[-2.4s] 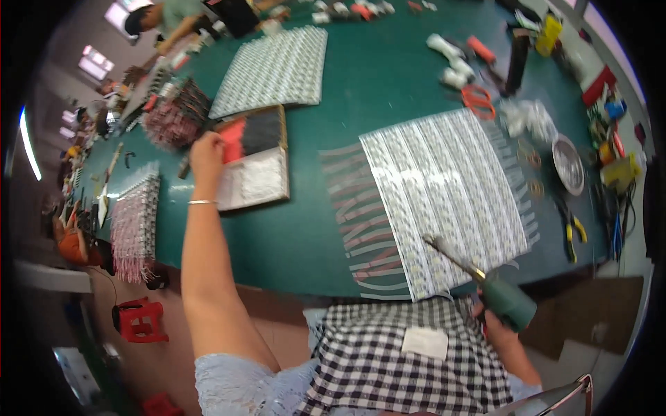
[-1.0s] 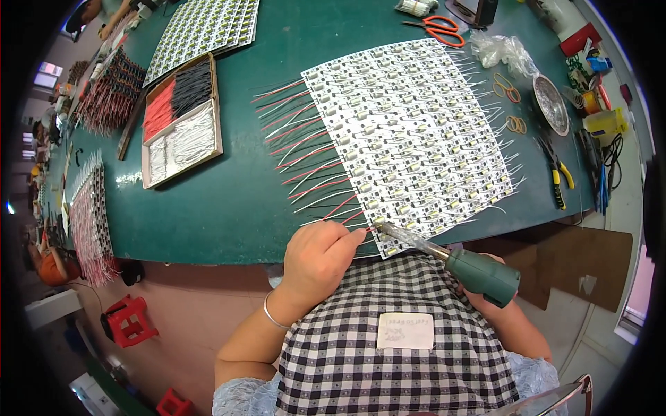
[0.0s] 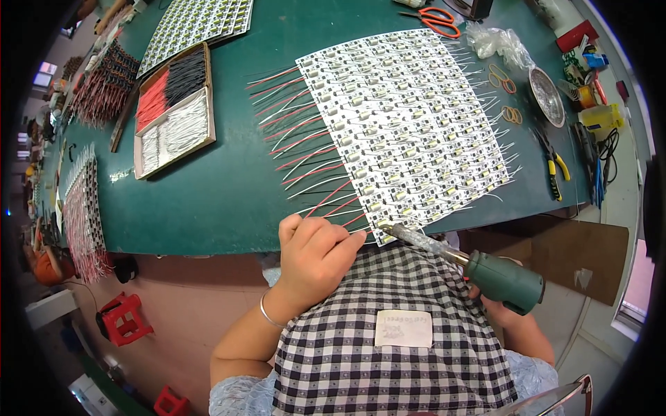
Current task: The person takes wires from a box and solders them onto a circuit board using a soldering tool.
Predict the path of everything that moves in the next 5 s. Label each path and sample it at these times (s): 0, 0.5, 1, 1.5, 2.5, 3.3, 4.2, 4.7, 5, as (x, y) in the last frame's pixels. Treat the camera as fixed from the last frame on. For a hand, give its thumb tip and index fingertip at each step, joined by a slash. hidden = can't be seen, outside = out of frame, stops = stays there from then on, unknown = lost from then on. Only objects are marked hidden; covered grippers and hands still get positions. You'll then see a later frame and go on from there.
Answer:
green soldering gun: (495, 277) (478, 273) (497, 274) (489, 290) (479, 289) (544, 199) (540, 183) (543, 179) (545, 185)
red wire: (360, 231) (360, 231) (364, 238) (368, 244) (374, 245) (360, 253) stops
right hand: (476, 298)/(472, 280) (470, 286)/(468, 276) (471, 296)/(470, 272) (467, 303)/(468, 284) (466, 308)/(465, 279) (542, 217)/(531, 197) (536, 202)/(523, 181) stops

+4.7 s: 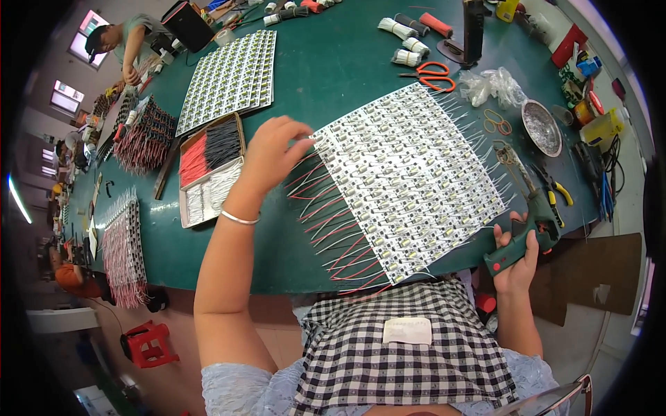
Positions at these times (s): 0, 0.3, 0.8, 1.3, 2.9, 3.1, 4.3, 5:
left hand: (311, 144)/(306, 140) (359, 159)/(354, 152) (320, 166)/(310, 163) (362, 195)/(353, 190) (363, 273)/(361, 267) (337, 283)/(328, 280) (158, 400)/(238, 380) outside

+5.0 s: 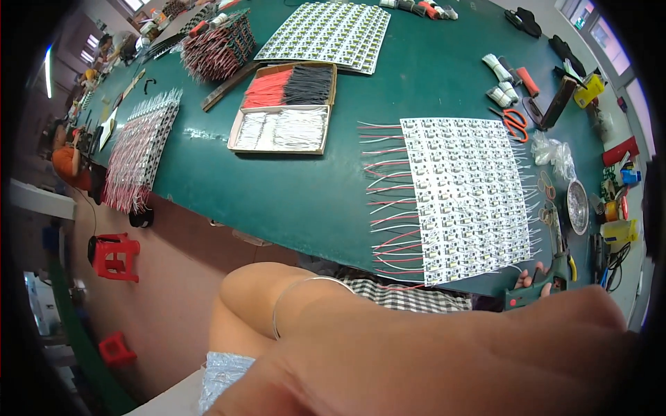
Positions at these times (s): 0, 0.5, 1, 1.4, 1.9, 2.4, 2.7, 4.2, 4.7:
green soldering gun: (559, 272) (559, 271) (558, 277) (574, 284) (586, 267) hidden hidden hidden hidden
bunch of black wires: hidden hidden hidden hidden hidden hidden (332, 79) (146, 39) (178, 37)
right hand: (550, 283)/(545, 266) (550, 284)/(547, 266) (549, 285)/(547, 269) (568, 284)/(566, 265) (576, 279)/(576, 257) (575, 273)/(567, 249) (574, 277)/(569, 253) (569, 264)/(563, 241) (570, 272)/(567, 255)

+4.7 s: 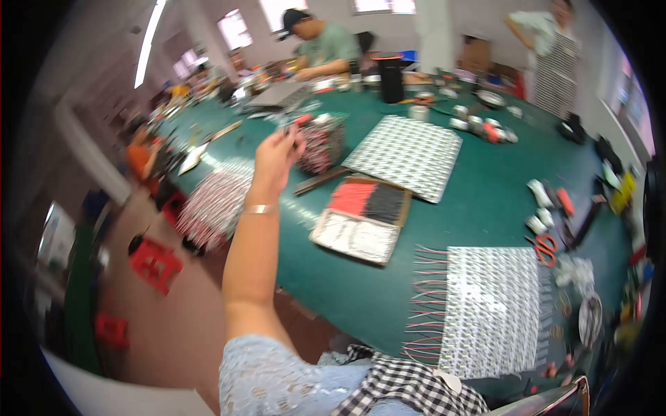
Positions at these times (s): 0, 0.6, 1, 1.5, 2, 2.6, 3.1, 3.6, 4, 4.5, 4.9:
green soldering gun: hidden (569, 390) (577, 372) (599, 329) (554, 355) (506, 348) (509, 346) (531, 346) (519, 356) (514, 353) (522, 349)
bunch of black wires: (291, 133) (392, 230) (264, 146) (406, 241) (454, 323) hidden hidden hidden hidden hidden hidden
left hand: (291, 129)/(295, 133) (383, 227)/(390, 217) (257, 143)/(255, 136) (404, 237)/(409, 233) (451, 323)/(458, 322) (469, 369)/(477, 369) (470, 376)/(477, 371) (482, 378)/(483, 373) (478, 379)/(484, 374) (476, 378)/(480, 374) (481, 376)/(482, 375)
right hand: (570, 377)/(571, 362) (563, 392)/(568, 376) (575, 370)/(578, 355) (591, 335)/(592, 323) (537, 371)/(544, 350) (490, 353)/(513, 337) (489, 356)/(511, 340) (513, 353)/(513, 345) (497, 359)/(510, 348) (491, 360)/(507, 345) (497, 359)/(514, 347)

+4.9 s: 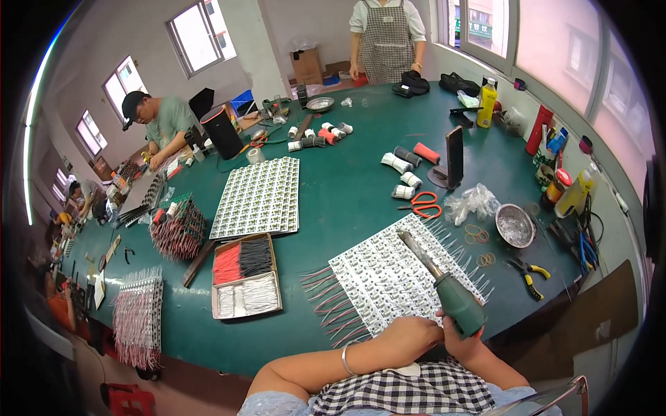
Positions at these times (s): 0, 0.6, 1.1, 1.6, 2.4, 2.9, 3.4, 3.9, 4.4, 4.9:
green soldering gun: (457, 300) (428, 325) (447, 319) (472, 272) (442, 283) (436, 302) (486, 233) (433, 274) (420, 288) (414, 293)
bunch of black wires: hidden hidden hidden (391, 301) (394, 309) (407, 319) (330, 258) (337, 258) (342, 259) (343, 260)
left hand: (434, 344)/(436, 342) (414, 365)/(421, 359) (410, 355)/(422, 347) (376, 309)/(389, 300) (383, 315)/(395, 306) (389, 327)/(400, 319) (320, 264)/(329, 257) (329, 263)/(336, 259) (334, 267)/(340, 262) (332, 267)/(340, 263)
right hand: (439, 322)/(447, 303) (415, 337)/(424, 319) (428, 335)/(439, 313) (464, 291)/(462, 275) (421, 310)/(429, 287) (413, 332)/(420, 306) (474, 265)/(477, 245) (415, 293)/(417, 276) (407, 311)/(405, 295) (403, 317)/(399, 302)

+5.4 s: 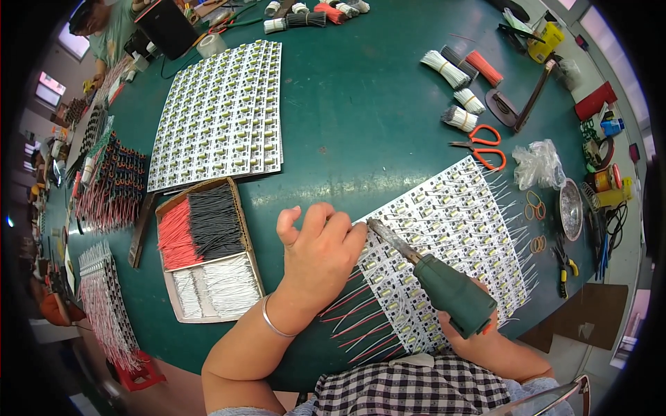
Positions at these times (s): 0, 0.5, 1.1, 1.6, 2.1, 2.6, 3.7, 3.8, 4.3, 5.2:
green soldering gun: (450, 289) (480, 289) (474, 301) (460, 299) (467, 304) (487, 306) (464, 318) (475, 316) (483, 316) (457, 326)
bunch of black wires: (362, 226) (362, 226) (368, 241) (368, 240) (369, 239) (373, 246) (376, 252) (375, 252) (382, 265) (382, 266)
left hand: (346, 236)/(358, 230) (347, 235)/(358, 231) (352, 248)/(364, 244) (354, 248)/(363, 245) (353, 248)/(363, 246) (357, 255)/(368, 251) (362, 259)/(371, 258) (362, 259)/(370, 259) (366, 273)/(376, 270) (368, 272)/(378, 271)
right hand: (438, 319)/(434, 294) (459, 315)/(459, 283) (450, 331)/(449, 311) (441, 328)/(443, 305) (442, 333)/(440, 311) (463, 329)/(463, 304) (445, 347)/(445, 320) (448, 343)/(448, 319) (459, 342)/(459, 325) (447, 348)/(442, 330)

